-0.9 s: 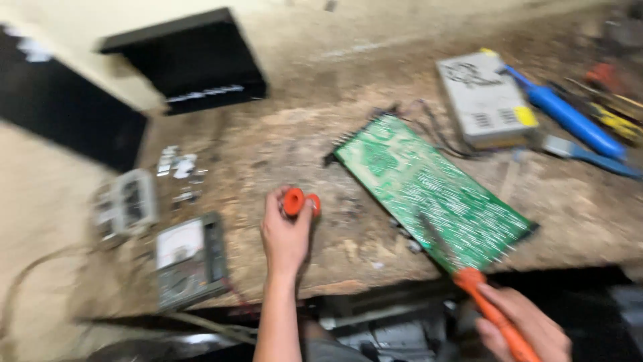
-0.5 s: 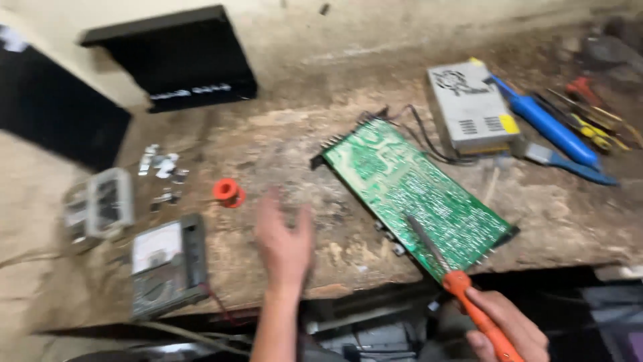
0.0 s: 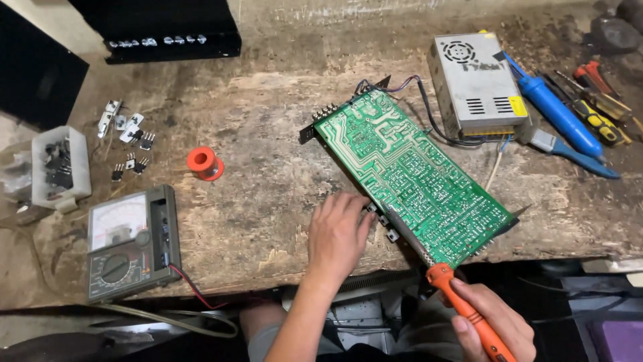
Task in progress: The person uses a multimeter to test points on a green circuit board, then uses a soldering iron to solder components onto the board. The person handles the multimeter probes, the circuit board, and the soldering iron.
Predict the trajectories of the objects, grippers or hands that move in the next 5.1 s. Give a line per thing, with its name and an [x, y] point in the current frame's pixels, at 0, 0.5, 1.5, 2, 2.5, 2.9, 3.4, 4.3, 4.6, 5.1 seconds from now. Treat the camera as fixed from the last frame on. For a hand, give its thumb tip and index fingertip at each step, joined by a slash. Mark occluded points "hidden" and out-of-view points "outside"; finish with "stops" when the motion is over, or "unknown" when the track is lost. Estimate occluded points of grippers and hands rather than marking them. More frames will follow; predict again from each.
orange soldering iron: [446, 283] [435, 277] [438, 289] [435, 287] [435, 289] [433, 285] [432, 286] [431, 287] [432, 291] [434, 294]
right hand: [458, 315]/[459, 283] [440, 308]/[442, 280] [442, 320]/[445, 291] [441, 318]/[443, 291] [440, 320]/[441, 293] [436, 317]/[437, 290] [435, 313]/[434, 296] [432, 316]/[433, 297] [435, 320]/[436, 303] [438, 323]/[439, 305]

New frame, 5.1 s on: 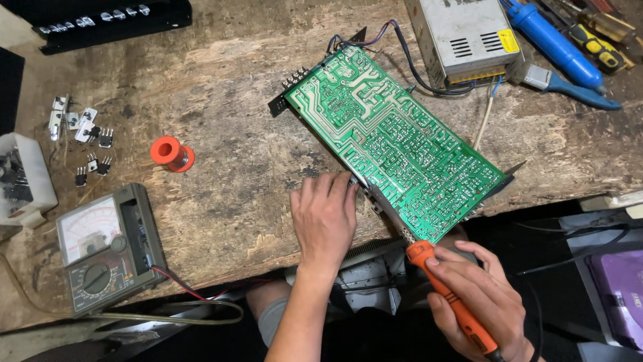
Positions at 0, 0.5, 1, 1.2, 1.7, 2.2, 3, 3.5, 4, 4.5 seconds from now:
orange soldering iron: [427, 261] [426, 262] [423, 257] [422, 255] [422, 257] [425, 261] [428, 264] [431, 265] [440, 274] [436, 273]
left hand: [357, 185]/[348, 172] [357, 185]/[348, 172] [357, 186]/[349, 173] [358, 185]/[348, 173] [360, 186]/[349, 176] [360, 187]/[350, 179] [356, 187]/[349, 176] [359, 189]/[350, 182] [362, 200]/[354, 194] [362, 198]/[349, 180]
right hand: [432, 291]/[433, 273] [432, 291]/[431, 270] [425, 286]/[424, 266] [425, 284]/[424, 263] [424, 285]/[424, 264] [428, 290]/[424, 271] [434, 294]/[432, 272] [436, 295]/[433, 271] [450, 309]/[447, 279] [446, 306]/[444, 276]

